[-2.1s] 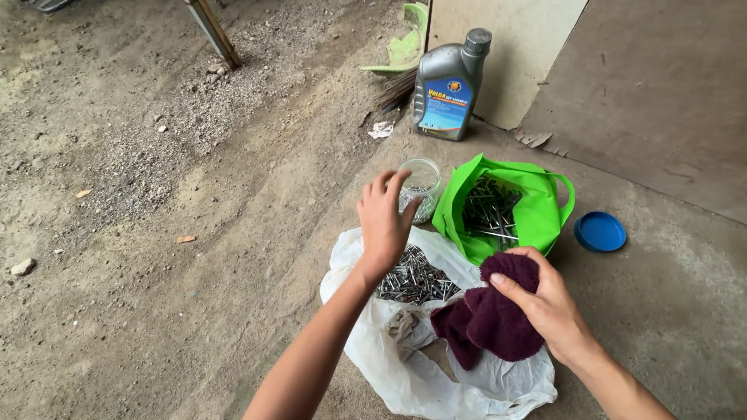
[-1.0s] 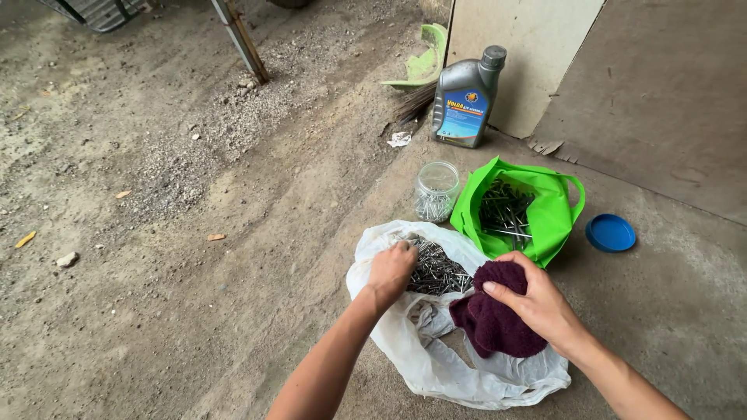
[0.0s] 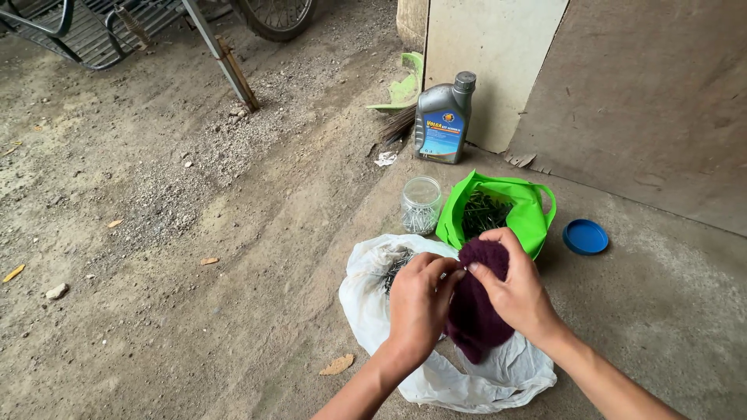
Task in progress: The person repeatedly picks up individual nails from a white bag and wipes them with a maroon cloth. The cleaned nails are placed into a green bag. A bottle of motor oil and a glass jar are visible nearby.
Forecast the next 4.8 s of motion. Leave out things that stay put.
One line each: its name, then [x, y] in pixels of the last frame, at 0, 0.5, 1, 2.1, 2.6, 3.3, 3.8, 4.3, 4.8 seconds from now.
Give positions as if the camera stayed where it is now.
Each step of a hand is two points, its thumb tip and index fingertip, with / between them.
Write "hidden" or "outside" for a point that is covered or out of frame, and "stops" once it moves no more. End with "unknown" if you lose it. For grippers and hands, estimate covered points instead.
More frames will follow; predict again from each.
small metal nail: [461, 270] [448, 277] [443, 278] [456, 271] [446, 281] [452, 281] hidden hidden hidden
left hand: [461, 275]/[456, 267] [459, 280]/[460, 287] [451, 274]/[447, 269] [460, 278]/[465, 274] [453, 281]/[458, 273] [453, 285]/[447, 277] [438, 268]/[436, 262] [406, 189]/[401, 180] [398, 276]/[399, 274]
right hand: [472, 263]/[479, 243] [459, 274]/[458, 252] [462, 272]/[472, 248] [464, 267]/[467, 243] [463, 276]/[468, 250] [460, 273]/[466, 250] [474, 261]/[484, 244] [484, 273]/[490, 261] [465, 283]/[472, 271]

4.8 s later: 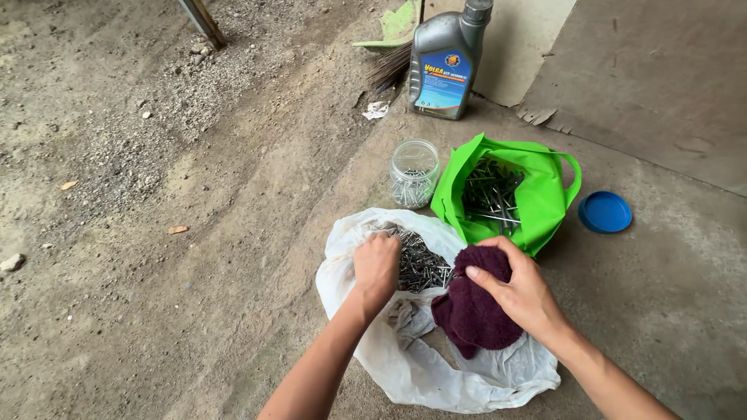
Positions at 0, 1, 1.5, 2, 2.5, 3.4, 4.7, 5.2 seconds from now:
maroon cloth: [476, 303] [483, 292] [475, 303] [474, 310] [481, 305] [498, 297] [489, 300] [484, 301]
small metal nail: hidden [459, 270] [457, 274] [450, 269] [451, 276] [442, 260] hidden hidden
left hand: [392, 253]/[393, 251] [452, 281]/[456, 274] [455, 284]/[453, 274] [446, 276]/[443, 265] [437, 270]/[429, 238] [445, 274]/[439, 252] [413, 160]/[404, 145] [395, 240]/[396, 234]
right hand: [469, 271]/[477, 256] [499, 229]/[505, 209] [473, 249]/[475, 232] [465, 259]/[466, 247] [479, 280]/[486, 246] [499, 251]/[517, 221] [492, 265]/[502, 242] [485, 270]/[493, 250]

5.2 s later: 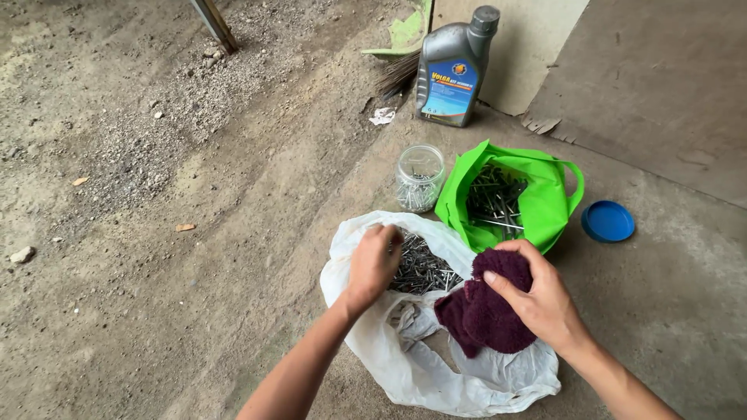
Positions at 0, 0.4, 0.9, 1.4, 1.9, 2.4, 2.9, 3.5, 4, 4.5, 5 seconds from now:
maroon cloth: [486, 306] [476, 311] [460, 303] [457, 305] [464, 302] [456, 306] [484, 305] [470, 299] [453, 291] [450, 286] [482, 282]
left hand: [398, 244]/[399, 238] [392, 254]/[395, 246] [417, 257]/[421, 266] [417, 269]/[428, 275] [421, 279]/[419, 273] [421, 282]/[424, 270] [402, 280]/[414, 267] [419, 252]/[425, 257] [430, 264]/[433, 259] [418, 256]/[418, 246] [419, 166]/[415, 154]
right hand: [488, 275]/[496, 256] [471, 286]/[479, 264] [458, 267]/[470, 243] [442, 239]/[452, 217] [458, 235]/[472, 213] [437, 255]/[445, 232] [477, 257]/[472, 249] [460, 264]/[457, 239] [435, 237]/[441, 224] [445, 226]/[459, 207] [492, 235]/[496, 224]

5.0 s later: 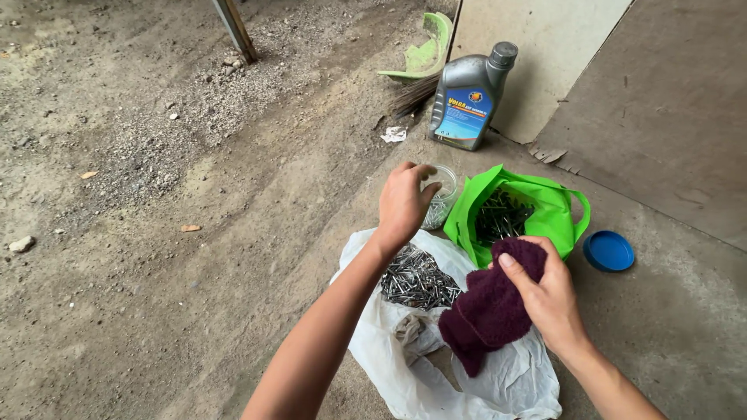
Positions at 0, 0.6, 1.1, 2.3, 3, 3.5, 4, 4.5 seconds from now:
maroon cloth: [493, 303] [483, 318] [476, 313] [481, 332] [489, 322] [489, 318] [491, 305] [508, 311]
small metal nail: hidden hidden hidden [456, 302] [469, 276] [466, 276] hidden hidden
left hand: [436, 186]/[432, 174] [389, 263]/[391, 262] [425, 272]/[422, 271] [455, 302]/[445, 279] [464, 279]/[470, 284] [459, 281]/[466, 284] [446, 266]/[448, 261] [432, 190]/[434, 174]
right hand: [504, 258]/[508, 248] [482, 280]/[489, 268] [472, 272]/[483, 251] [465, 298]/[467, 279] [488, 287]/[494, 255] [501, 266]/[516, 239] [510, 250]/[519, 235] [532, 268]/[534, 253]

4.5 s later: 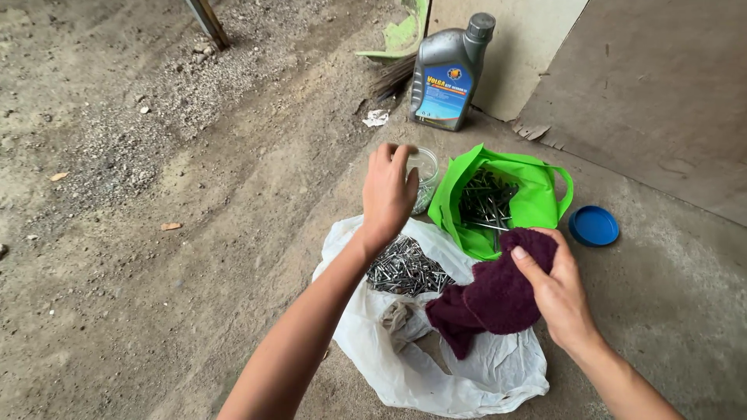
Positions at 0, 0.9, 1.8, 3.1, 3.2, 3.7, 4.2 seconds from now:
maroon cloth: [494, 294] [484, 308] [460, 316] [463, 327] [462, 325] [469, 341] [482, 331]
long metal nail: hidden hidden [435, 283] hidden hidden [440, 267] [441, 310]
left hand: [414, 176]/[415, 159] [409, 269]/[406, 268] [429, 284]/[437, 283] [416, 296]/[426, 285] [418, 308]/[429, 294] [439, 266]/[444, 264] [451, 281]/[467, 291]
right hand: [516, 250]/[519, 235] [493, 270]/[496, 254] [439, 298]/[445, 264] [458, 295]/[448, 262] [451, 309]/[445, 267] [449, 302]/[451, 303] [470, 300]/[468, 272]

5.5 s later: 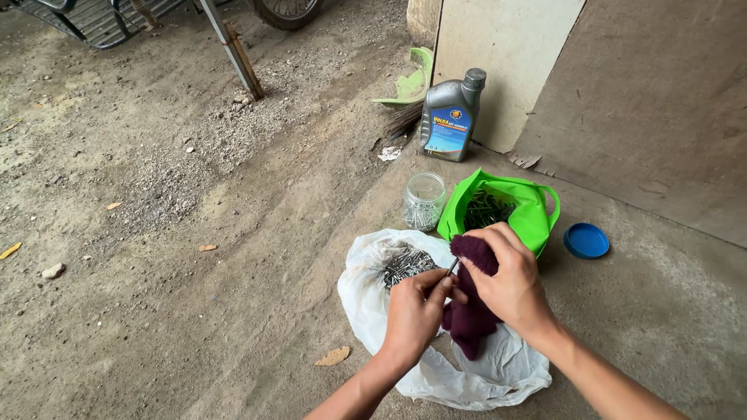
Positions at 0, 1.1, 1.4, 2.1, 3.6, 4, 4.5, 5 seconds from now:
maroon cloth: [470, 299] [484, 276] [471, 294] [490, 289] [494, 322] [456, 300] [462, 304] [469, 302]
long metal nail: [451, 270] [446, 248] [449, 264] [462, 264] hidden hidden hidden hidden
left hand: [446, 281]/[456, 279] [439, 268]/[453, 282] [443, 270]/[448, 288] [452, 273]/[454, 281] [405, 289]/[399, 293] [442, 294]/[447, 307] [443, 295]/[444, 302] [449, 290]/[449, 288]
right hand: [463, 263]/[468, 242] [492, 243]/[503, 224] [464, 265]/[462, 238] [494, 246]/[502, 230] [484, 293]/[486, 281] [438, 263]/[436, 239] [444, 273]/[441, 253] [454, 278]/[449, 254]

